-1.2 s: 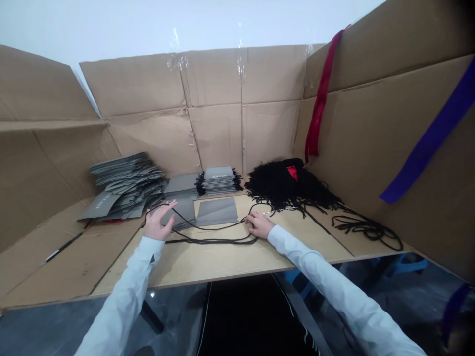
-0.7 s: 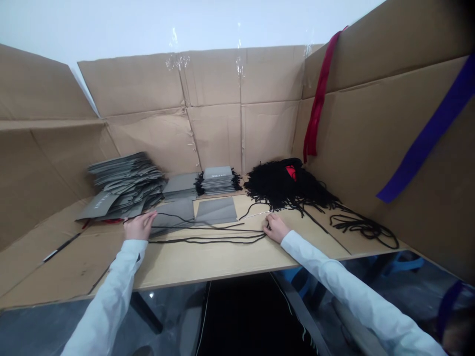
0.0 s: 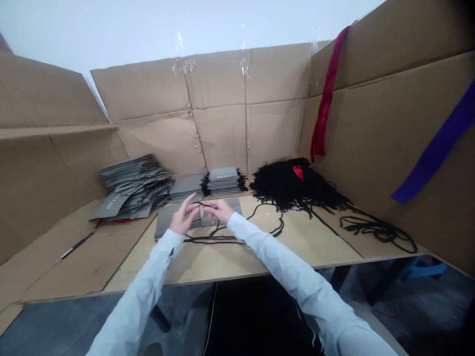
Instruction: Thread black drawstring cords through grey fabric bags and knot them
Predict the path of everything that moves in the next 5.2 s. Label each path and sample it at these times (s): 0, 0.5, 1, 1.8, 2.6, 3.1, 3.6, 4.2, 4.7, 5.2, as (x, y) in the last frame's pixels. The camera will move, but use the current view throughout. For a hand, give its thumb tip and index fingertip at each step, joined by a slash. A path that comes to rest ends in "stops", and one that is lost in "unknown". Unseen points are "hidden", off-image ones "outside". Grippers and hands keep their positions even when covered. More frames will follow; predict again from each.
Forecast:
black drawstring cord: (212, 209) (208, 208) (213, 205) (234, 189) (260, 174) (283, 218) (254, 221) (265, 218) (257, 227) (256, 227)
black drawstring cord: (215, 231) (224, 230) (231, 230) (233, 237) stops
thin metal threading needle: (268, 214) (268, 214) (268, 214) (268, 214) (268, 214) (268, 214) (267, 213) (279, 193) (274, 200) (272, 204)
left hand: (199, 212)/(197, 197) (198, 225)/(197, 219) (207, 225)/(210, 222) (203, 213)/(201, 206) (240, 190)/(238, 194) (246, 184)/(251, 185) (237, 207)/(233, 197) (236, 205)/(236, 204) (247, 205)/(248, 206) (244, 206)/(246, 206)
right hand: (202, 209)/(201, 208) (208, 209)/(209, 211) (216, 200)/(215, 202) (241, 179)/(240, 182) (264, 141)/(263, 143) (255, 197)/(255, 195) (257, 219)/(256, 216) (262, 192)/(259, 192) (253, 202)/(249, 202) (250, 205)/(247, 206)

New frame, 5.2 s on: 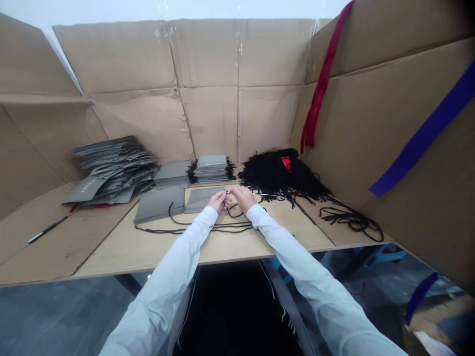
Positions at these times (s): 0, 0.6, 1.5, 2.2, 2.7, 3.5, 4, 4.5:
grey bag with white lettering: (203, 199) (203, 199) (203, 199) (203, 199) (203, 199) (219, 198) stops
black drawstring cord: (237, 216) (236, 214) (233, 205) (246, 208) (246, 201) (242, 210) stops
thin metal threading needle: (255, 193) (253, 194) (252, 195) (239, 193) (250, 186) hidden hidden hidden
left hand: (227, 194)/(229, 194) (230, 198)/(227, 189) (229, 194)/(230, 200) (221, 191)/(221, 191) (227, 211)/(226, 208) (221, 195)/(222, 196) (225, 197)/(220, 196) (226, 198)/(229, 196)
right hand: (233, 194)/(230, 194) (232, 195)/(230, 195) (232, 194)/(232, 193) (221, 195)/(219, 192) (247, 187)/(248, 184) (232, 208)/(231, 204) stops

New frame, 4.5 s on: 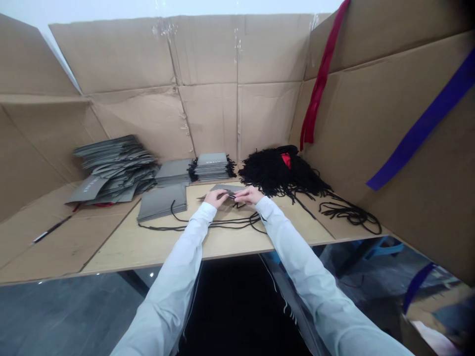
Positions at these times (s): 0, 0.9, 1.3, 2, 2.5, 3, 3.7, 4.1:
grey bag with white lettering: (224, 192) (219, 178) (223, 182) (217, 191) stops
black drawstring cord: (240, 206) (243, 196) (242, 198) (241, 201) (245, 211) (252, 206) (255, 206) (247, 209)
thin metal threading needle: hidden (242, 185) (238, 185) (261, 189) (241, 198) (258, 182) (260, 181) (251, 190)
left hand: (228, 195)/(230, 193) (209, 179)/(203, 176) (225, 187)/(222, 184) (227, 196)/(228, 194) (234, 203)/(235, 202) (221, 190)/(220, 187) (228, 195)/(228, 194) (228, 194)/(228, 194)
right hand: (235, 201)/(231, 198) (239, 185)/(237, 183) (238, 187)/(233, 184) (237, 193)/(231, 193) (235, 200)/(231, 192) (268, 180)/(270, 180) (271, 175)/(271, 177) (246, 189)/(247, 190)

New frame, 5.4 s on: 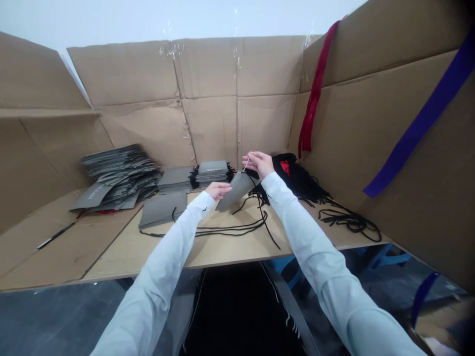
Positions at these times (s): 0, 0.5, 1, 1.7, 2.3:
grey bag with white lettering: (236, 191) (246, 185) (246, 179) (237, 199) (247, 206)
black drawstring cord: (260, 208) (241, 188) (235, 185) (232, 199) (258, 231)
thin metal threading needle: (246, 164) (235, 144) (229, 144) (247, 163) hidden
left hand: (233, 190)/(233, 187) (229, 178)/(227, 176) (228, 174)/(226, 173) (220, 175)/(221, 176) (222, 196)/(220, 193)
right hand: (249, 154)/(249, 156) (234, 127)/(236, 132) (224, 134)/(231, 135) (248, 159)/(249, 164) (278, 182)/(274, 184)

